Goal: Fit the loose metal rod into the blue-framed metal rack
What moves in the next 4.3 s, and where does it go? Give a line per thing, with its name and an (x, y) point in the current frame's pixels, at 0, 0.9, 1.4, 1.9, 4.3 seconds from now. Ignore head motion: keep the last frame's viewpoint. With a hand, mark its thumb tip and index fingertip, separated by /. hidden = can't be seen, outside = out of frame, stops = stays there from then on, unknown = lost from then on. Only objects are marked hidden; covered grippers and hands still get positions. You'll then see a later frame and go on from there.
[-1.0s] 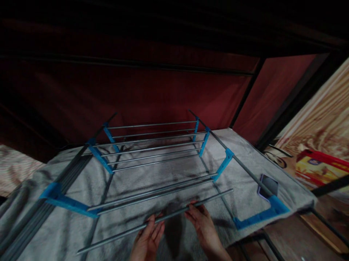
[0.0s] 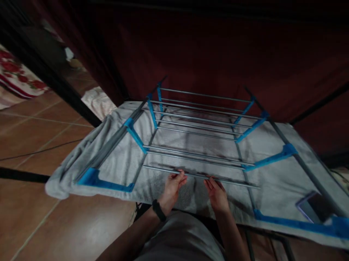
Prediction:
gray metal rod: (195, 175) (189, 167) (187, 150) (207, 147) (199, 173)
left hand: (186, 171)/(181, 175) (172, 156)/(175, 158) (183, 146)/(187, 138) (215, 153)/(216, 140) (153, 166)/(158, 163)

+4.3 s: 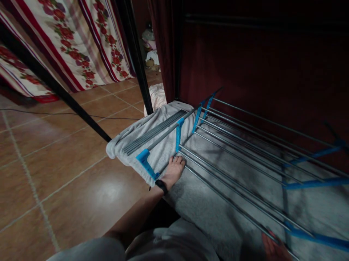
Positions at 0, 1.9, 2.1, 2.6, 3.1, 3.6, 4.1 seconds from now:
gray metal rod: (224, 197) (219, 194) (219, 194) (217, 193) (217, 193) (212, 188) (220, 191)
left hand: (179, 166)/(185, 165) (186, 172)/(196, 171) (186, 174)/(195, 173) (185, 174)/(194, 172) (184, 172)/(193, 172) (182, 172)/(191, 170) (183, 168)/(185, 165)

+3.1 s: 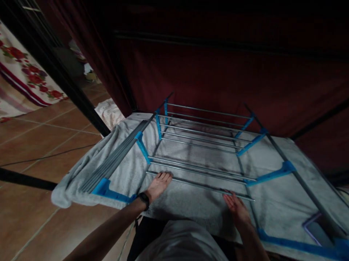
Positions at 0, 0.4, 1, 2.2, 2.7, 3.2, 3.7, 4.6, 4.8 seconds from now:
left hand: (163, 181)/(172, 177) (161, 181)/(169, 175) (160, 177)/(162, 174) unknown

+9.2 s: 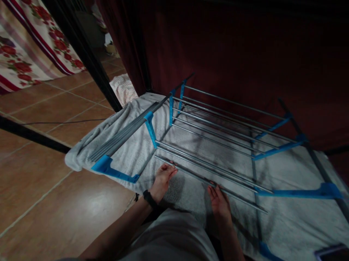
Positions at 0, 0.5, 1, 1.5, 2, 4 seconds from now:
left hand: (177, 167)/(171, 168) (180, 170)/(175, 169) (176, 167)/(173, 166) (175, 167)/(173, 166) (174, 167)/(173, 165) (161, 156)/(159, 157)
right hand: (218, 189)/(218, 188) (217, 186)/(217, 186) (234, 187)/(231, 190) (263, 200)/(255, 200) (262, 201)/(255, 201) (224, 195)/(224, 193)

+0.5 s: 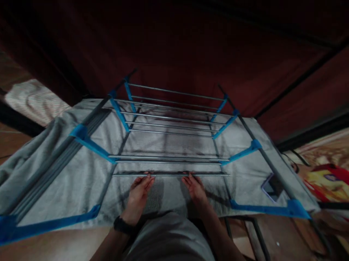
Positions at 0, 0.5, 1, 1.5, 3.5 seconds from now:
left hand: (151, 176)/(144, 178) (146, 176)/(142, 176) (146, 175)/(142, 175) (145, 176)/(143, 174) (123, 171)/(122, 173)
right hand: (189, 176)/(190, 175) (203, 170)/(202, 173) (225, 170)/(221, 172) (225, 170)/(221, 172) (199, 179)/(198, 178)

